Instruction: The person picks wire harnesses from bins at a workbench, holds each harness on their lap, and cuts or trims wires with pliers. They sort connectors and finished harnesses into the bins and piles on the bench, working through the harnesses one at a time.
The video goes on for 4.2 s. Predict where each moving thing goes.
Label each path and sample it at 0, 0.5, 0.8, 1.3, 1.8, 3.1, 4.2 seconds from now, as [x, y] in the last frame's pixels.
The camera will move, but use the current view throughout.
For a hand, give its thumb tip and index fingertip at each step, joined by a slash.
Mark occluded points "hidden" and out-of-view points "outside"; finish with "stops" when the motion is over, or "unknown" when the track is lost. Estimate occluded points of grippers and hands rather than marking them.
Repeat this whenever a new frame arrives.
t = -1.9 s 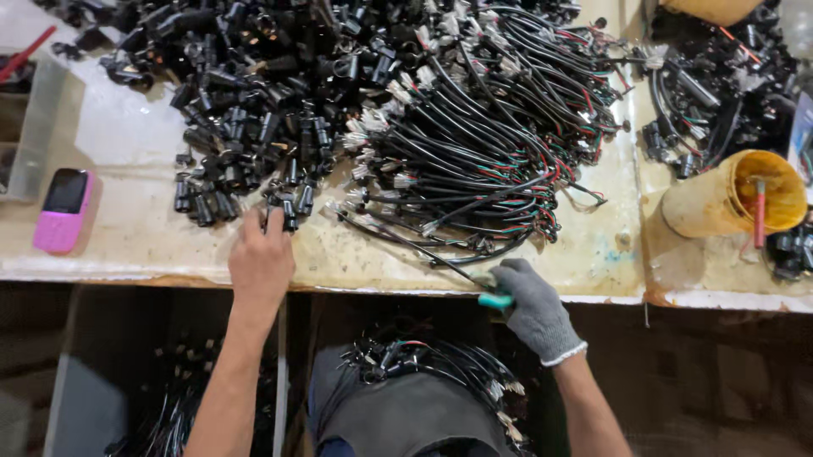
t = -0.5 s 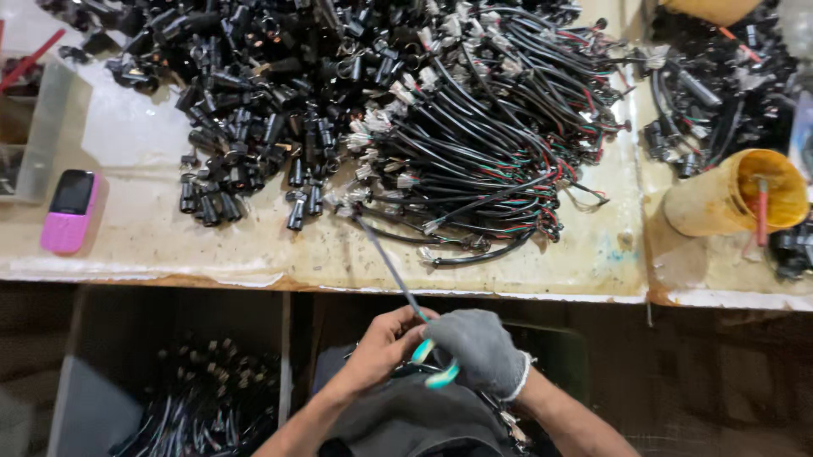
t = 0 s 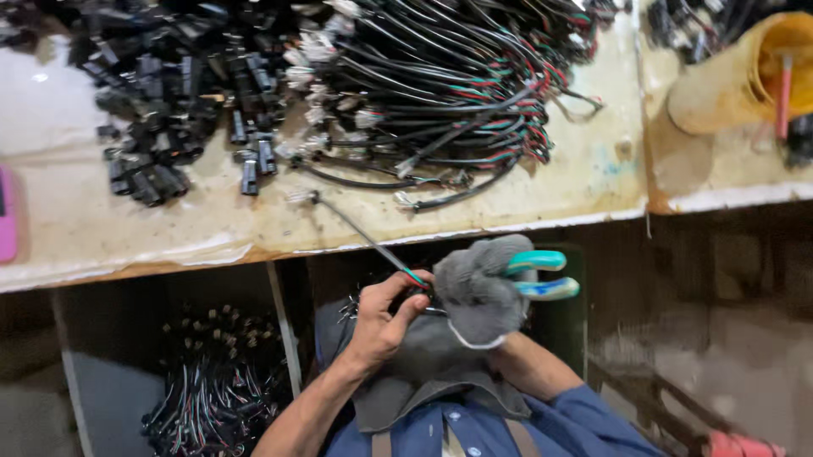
teal-handled pliers: [533, 275] [430, 199] [444, 250] [459, 236] [423, 273] [432, 196] [489, 209]
black wire harness: [362, 236] [460, 298] hidden hidden hidden hidden hidden
black wire harness: [356, 183] [356, 183] [359, 181] [348, 190] [347, 201] hidden hidden
black wire harness: hidden hidden hidden hidden hidden [394, 168] [454, 322]
black key switch: [249, 176] [249, 176] [249, 175] [355, 252] [393, 280] hidden hidden
black key switch: [267, 156] [267, 156] [267, 156] [267, 156] [267, 156] [265, 144] [387, 286]
left hand: [428, 297]/[431, 280] [407, 308]/[405, 284] [268, 195]/[239, 174] [365, 255]/[368, 238] [410, 282]/[407, 264] [283, 171]/[261, 146] [391, 276]/[399, 279]
right hand: [479, 278]/[481, 284] [454, 189]/[444, 176] [453, 239]/[446, 222] [434, 252]/[439, 238] [416, 264]/[420, 257] [455, 192]/[444, 168] [494, 206]/[493, 196]

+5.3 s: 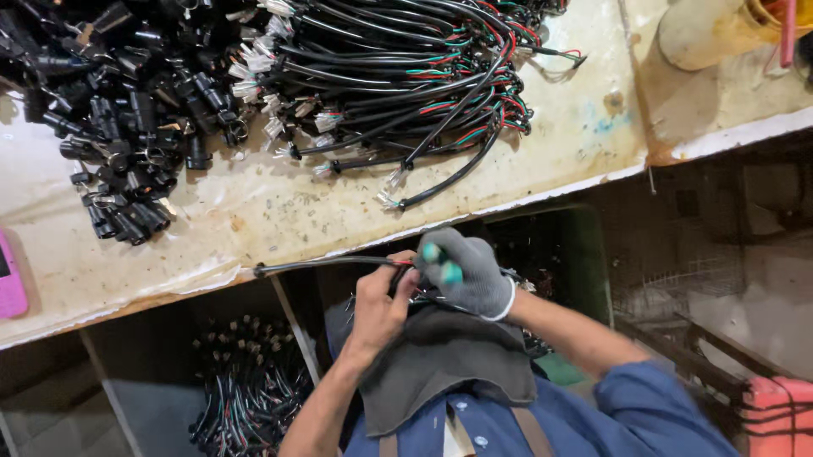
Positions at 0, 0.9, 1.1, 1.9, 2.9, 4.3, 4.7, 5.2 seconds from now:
teal-handled pliers: [441, 264] [501, 22] outside [494, 163] [461, 197] [463, 192] [475, 189] [502, 300]
black wire harness: hidden hidden hidden [388, 150] [375, 173] [375, 173] [389, 170] [380, 210]
black wire harness: hidden hidden hidden [375, 193] [370, 227] [359, 223] stops
black wire harness: hidden hidden hidden [448, 61] [416, 124] stops
black key switch: hidden hidden hidden hidden [253, 206] [249, 218] [251, 230] [415, 281]
left hand: [415, 272]/[415, 260] [372, 280]/[362, 249] [406, 242]/[400, 205] [420, 193]/[422, 168] [269, 221]/[238, 199] [342, 209]/[332, 190] [285, 227]/[251, 224] [419, 286]/[430, 264]
right hand: [427, 259]/[436, 252] [512, 28]/[505, 11] [528, 3]/outside [487, 147]/[484, 134] [461, 196]/[463, 172] [467, 193]/[474, 174] [477, 190]/[478, 156] [448, 286]/[450, 274]

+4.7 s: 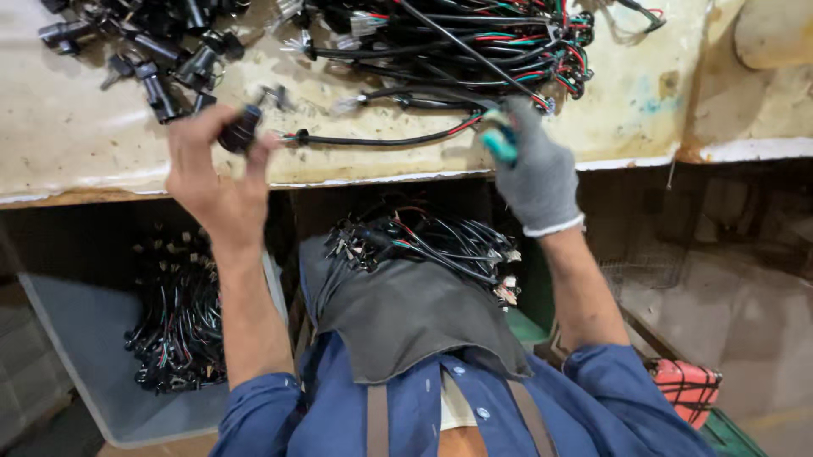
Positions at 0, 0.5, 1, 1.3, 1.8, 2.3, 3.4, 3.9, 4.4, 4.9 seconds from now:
teal-handled pliers: [499, 140] [504, 262] [610, 241] [462, 260] [578, 217] [460, 150] [423, 235] [443, 207] [542, 220] [518, 109]
black wire harness: [426, 93] [409, 138] [355, 168] [361, 170] [356, 190] hidden hidden hidden hidden hidden
black wire harness: [381, 141] [381, 141] [381, 141] [381, 141] [381, 141] [370, 148] [332, 199] [338, 178] [346, 189] [440, 245]
black key switch: [241, 127] [417, 225] [408, 237] [403, 246] [400, 251] hidden hidden hidden hidden hidden
black key switch: [203, 104] [203, 104] [203, 104] [203, 104] [203, 104] [203, 104] [385, 221] [398, 222] [398, 241] hidden
left hand: [285, 133]/[243, 119] [422, 231]/[435, 209] [418, 241]/[424, 221] [421, 241]/[423, 221] [425, 260]/[425, 225] [299, 168]/[270, 140] [398, 210]/[409, 202] [414, 214]/[419, 204] [418, 241]/[423, 225] [353, 219]/[349, 209]
right hand: [500, 141]/[515, 103] [449, 236]/[456, 225] [460, 240]/[476, 208] [427, 243]/[429, 215] [466, 222]/[471, 205] [481, 154]/[467, 127] [410, 224]/[400, 204] [428, 210]/[420, 204] [485, 236]/[485, 234] [507, 113]/[532, 98]

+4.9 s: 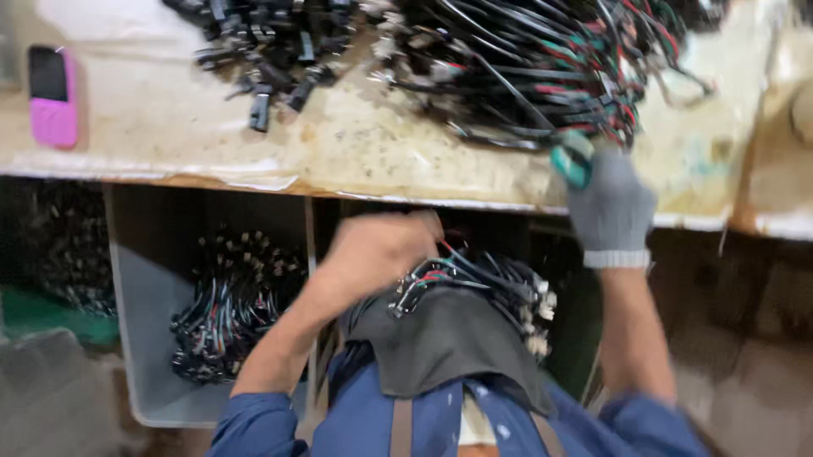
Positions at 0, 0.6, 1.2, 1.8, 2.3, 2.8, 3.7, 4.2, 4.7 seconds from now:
teal-handled pliers: [572, 160] [571, 174] [529, 249] [592, 173] [505, 189] [567, 177] [595, 184] [493, 150] [515, 93]
black wire harness: [514, 95] [501, 125] [404, 160] [480, 172] hidden hidden hidden hidden hidden
black wire harness: hidden hidden hidden hidden [534, 97] [559, 115] [472, 165] hidden hidden
black key switch: [259, 110] [352, 183] [443, 239] [473, 275] hidden hidden hidden hidden hidden
black key switch: [300, 94] [300, 94] [300, 94] [300, 94] [300, 93] [443, 232] [490, 272] hidden hidden
left hand: [404, 239]/[401, 230] [360, 184]/[353, 161] [455, 245]/[463, 230] [471, 297]/[477, 235] [306, 113]/[284, 93] [441, 247]/[450, 220] [473, 287]/[498, 241] unknown
right hand: [560, 162]/[586, 151] [550, 181]/[557, 178] [504, 239]/[499, 224] [597, 175]/[572, 152] [503, 186]/[517, 171] [520, 195]/[520, 196] [554, 179]/[557, 172] [513, 140]/[516, 114] [518, 87]/[542, 63]

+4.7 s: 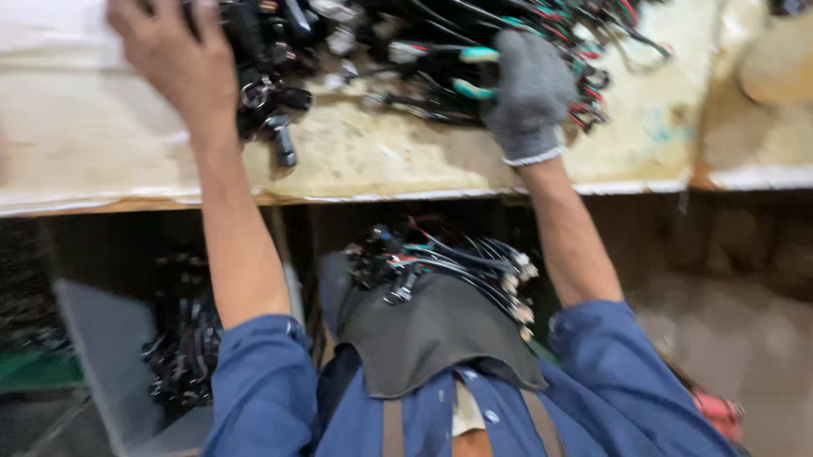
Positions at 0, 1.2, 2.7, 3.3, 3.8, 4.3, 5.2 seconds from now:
teal-handled pliers: [478, 74] [538, 165] [623, 261] [509, 186] [519, 161] [476, 253] [473, 269]
black wire harness: hidden [461, 152] [399, 199] [472, 300] hidden hidden hidden
black wire harness: hidden [427, 87] [427, 87] [451, 110] [429, 119] [407, 146] [411, 153]
black key switch: hidden [386, 305] [442, 268] hidden hidden hidden hidden
black key switch: [283, 146] [283, 146] [283, 146] [317, 166] [425, 249] [433, 250] [434, 255]
left hand: [210, 1]/outside [399, 323]/[398, 293] [458, 273]/[463, 252] [361, 219]/[340, 186] [436, 266]/[427, 229] [448, 257]/[445, 226] [450, 265]/[455, 233]
right hand: [480, 67]/[502, 40] [540, 169]/[548, 144] [544, 268]/[543, 265] [514, 169]/[515, 152] [492, 181]/[502, 161] [456, 236]/[464, 227] [453, 259]/[464, 245]

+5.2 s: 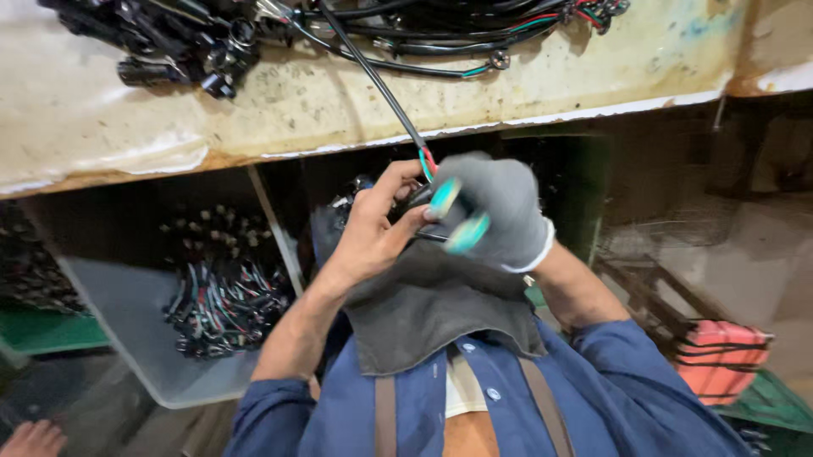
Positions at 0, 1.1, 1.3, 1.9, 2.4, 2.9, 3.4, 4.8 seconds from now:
teal-handled pliers: [455, 216] [471, 5] [496, 100] [450, 145] [546, 95] [522, 145] [627, 152] [474, 137]
black wire harness: [377, 83] [420, 128] [445, 192] hidden hidden hidden hidden hidden
black wire harness: hidden hidden [423, 4] [401, 32] [414, 28] [363, 80] [377, 114] hidden
black key switch: [413, 203] [372, 196] [364, 194] hidden hidden hidden hidden hidden
black key switch: hidden hidden hidden [199, 82] [353, 153] [395, 198] [433, 232] hidden
left hand: [432, 212]/[434, 175] [375, 217]/[386, 180] [370, 231]/[380, 200] [235, 112]/[183, 94] [366, 170]/[360, 130] [419, 210]/[414, 177] [455, 254]/[451, 192] [298, 143]/[289, 105]
right hand: [433, 206]/[442, 189] outside [500, 55]/[487, 22] [464, 134]/[459, 111] [466, 128]/[482, 108] [454, 176]/[463, 156] [502, 177]/[504, 158] [478, 130]/[487, 114]

